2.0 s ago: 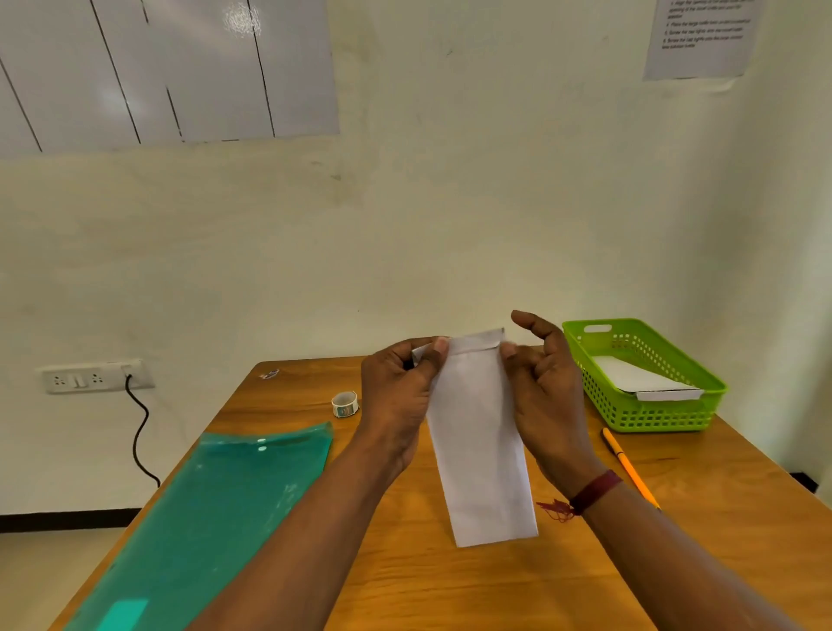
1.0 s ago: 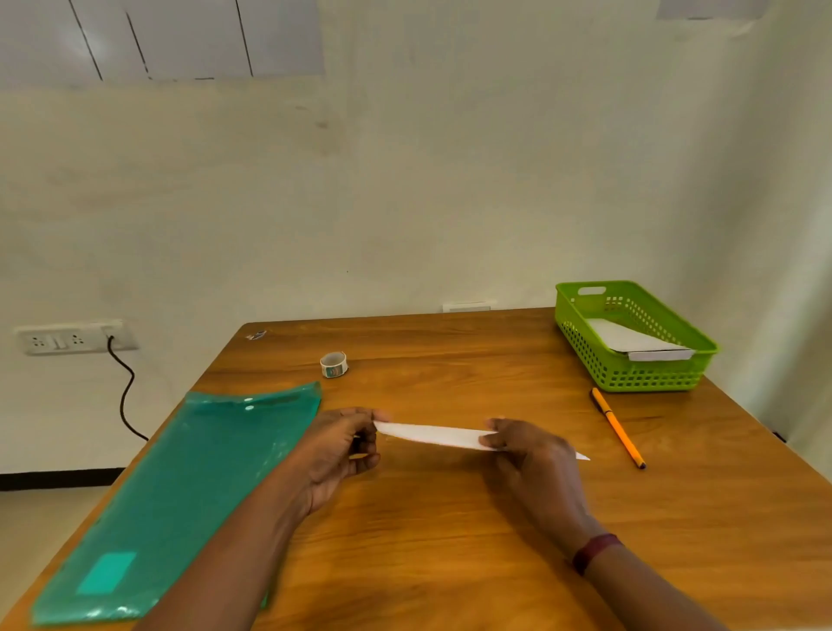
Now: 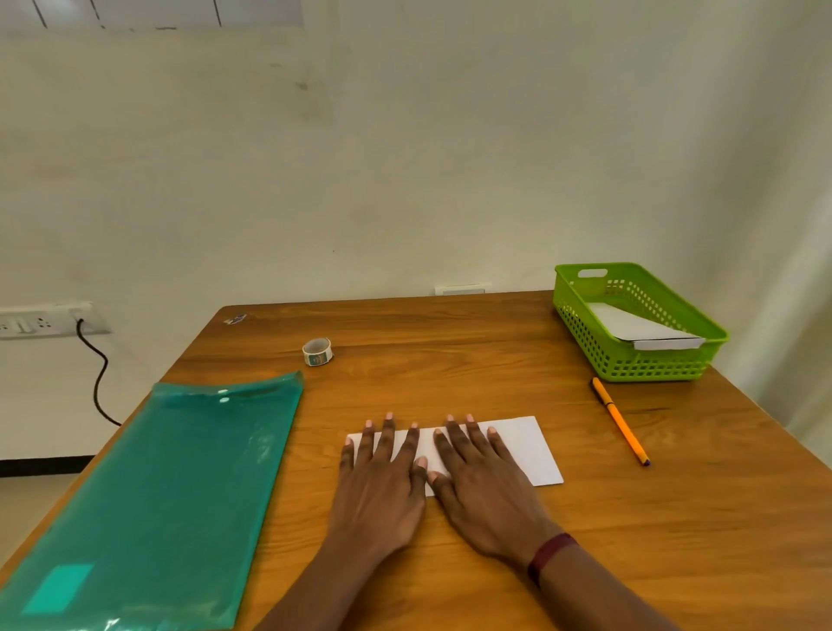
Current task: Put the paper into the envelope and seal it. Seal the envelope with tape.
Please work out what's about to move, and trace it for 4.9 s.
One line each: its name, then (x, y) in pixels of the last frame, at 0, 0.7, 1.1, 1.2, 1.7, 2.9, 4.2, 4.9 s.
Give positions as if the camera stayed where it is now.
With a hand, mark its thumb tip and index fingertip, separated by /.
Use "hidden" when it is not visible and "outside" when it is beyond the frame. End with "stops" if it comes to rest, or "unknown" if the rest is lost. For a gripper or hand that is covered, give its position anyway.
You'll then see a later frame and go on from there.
small roll of sticker tape: (317, 351) (317, 351) (317, 351) (317, 351) (319, 346) (448, 428) (462, 447) (467, 451)
left hand: (421, 456)/(411, 412) (429, 457)/(409, 410) (430, 463)/(409, 409) (430, 460)/(408, 409) (343, 369)/(332, 348) (462, 444)/(459, 430) (479, 459)/(476, 447) (480, 458)/(483, 452)
right hand: (433, 470)/(437, 420) (455, 467)/(481, 408) (458, 456)/(489, 401) (460, 455)/(490, 399) (473, 440)/(491, 461) (461, 458)/(464, 432) (485, 447)/(470, 429) (487, 444)/(481, 440)

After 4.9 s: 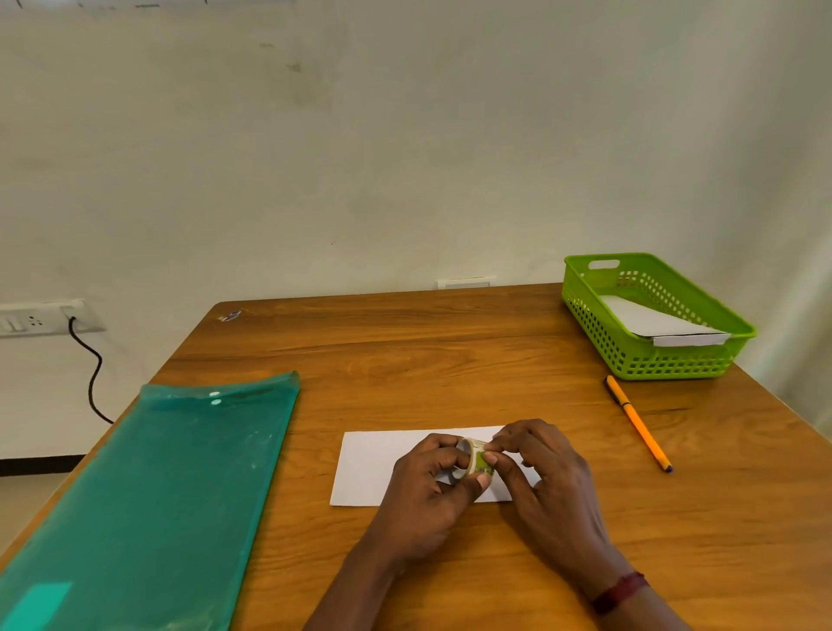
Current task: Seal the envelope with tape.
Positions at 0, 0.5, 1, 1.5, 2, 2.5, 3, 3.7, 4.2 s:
small roll of sticker tape: (474, 461) (472, 455) (469, 447) (473, 453) (474, 451) (447, 425) (333, 362) stops
small green sticker: hidden hidden hidden (483, 453) (485, 451) (499, 437) (491, 451) (496, 440) (559, 423)
left hand: (489, 467)/(491, 460) (482, 459)/(485, 459) (477, 448)/(476, 452) (481, 457)/(482, 455) (474, 448)/(478, 453) (452, 422)/(450, 433) (333, 368)/(334, 352) (401, 402)/(402, 377) (530, 463)/(525, 424)
right hand: (496, 452)/(489, 447) (501, 451)/(494, 446) (501, 449)/(498, 440) (501, 448)/(495, 444) (499, 450)/(497, 448) (512, 437)/(507, 431) (505, 445)/(495, 448) (511, 429)/(503, 432) (576, 420)/(561, 417)

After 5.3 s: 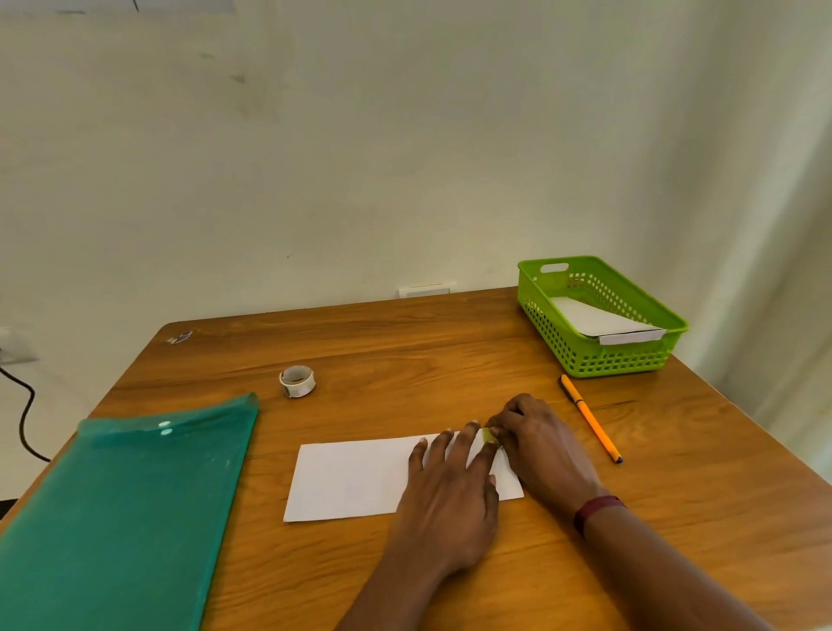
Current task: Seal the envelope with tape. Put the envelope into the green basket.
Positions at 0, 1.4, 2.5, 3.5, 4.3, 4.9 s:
white envelope: (402, 475) (402, 475) (411, 469) (472, 388) (613, 273) (597, 303)
small green sticker: (490, 436) (495, 441) (490, 431) (475, 295) (570, 224) hidden
left hand: (497, 473)/(493, 432) (498, 477)/(491, 438) (344, 448)/(332, 433) (449, 377)/(438, 378) (614, 311)/(578, 307) (596, 290)/(573, 303)
right hand: (498, 427)/(486, 414) (507, 437)/(489, 422) (367, 554)/(381, 475) (503, 440)/(489, 438) (646, 289)/(655, 306) (631, 296)/(642, 327)

